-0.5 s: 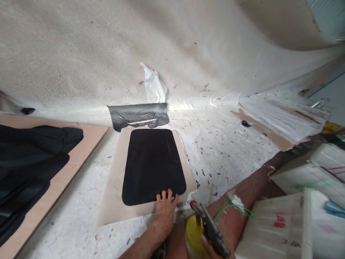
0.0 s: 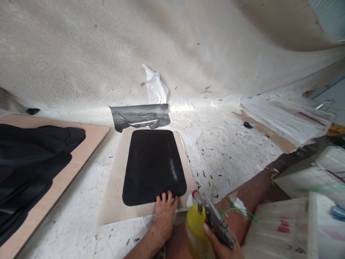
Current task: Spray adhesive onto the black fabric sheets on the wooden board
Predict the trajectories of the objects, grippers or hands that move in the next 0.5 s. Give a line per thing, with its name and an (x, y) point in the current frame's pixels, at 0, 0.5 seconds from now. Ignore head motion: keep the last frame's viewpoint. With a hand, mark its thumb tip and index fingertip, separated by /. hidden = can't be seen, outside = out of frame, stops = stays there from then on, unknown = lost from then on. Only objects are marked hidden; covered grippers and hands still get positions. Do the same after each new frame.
spray gun with yellow cup: (206, 223) (205, 206)
right hand: (206, 223)/(203, 215) (206, 202)/(203, 200)

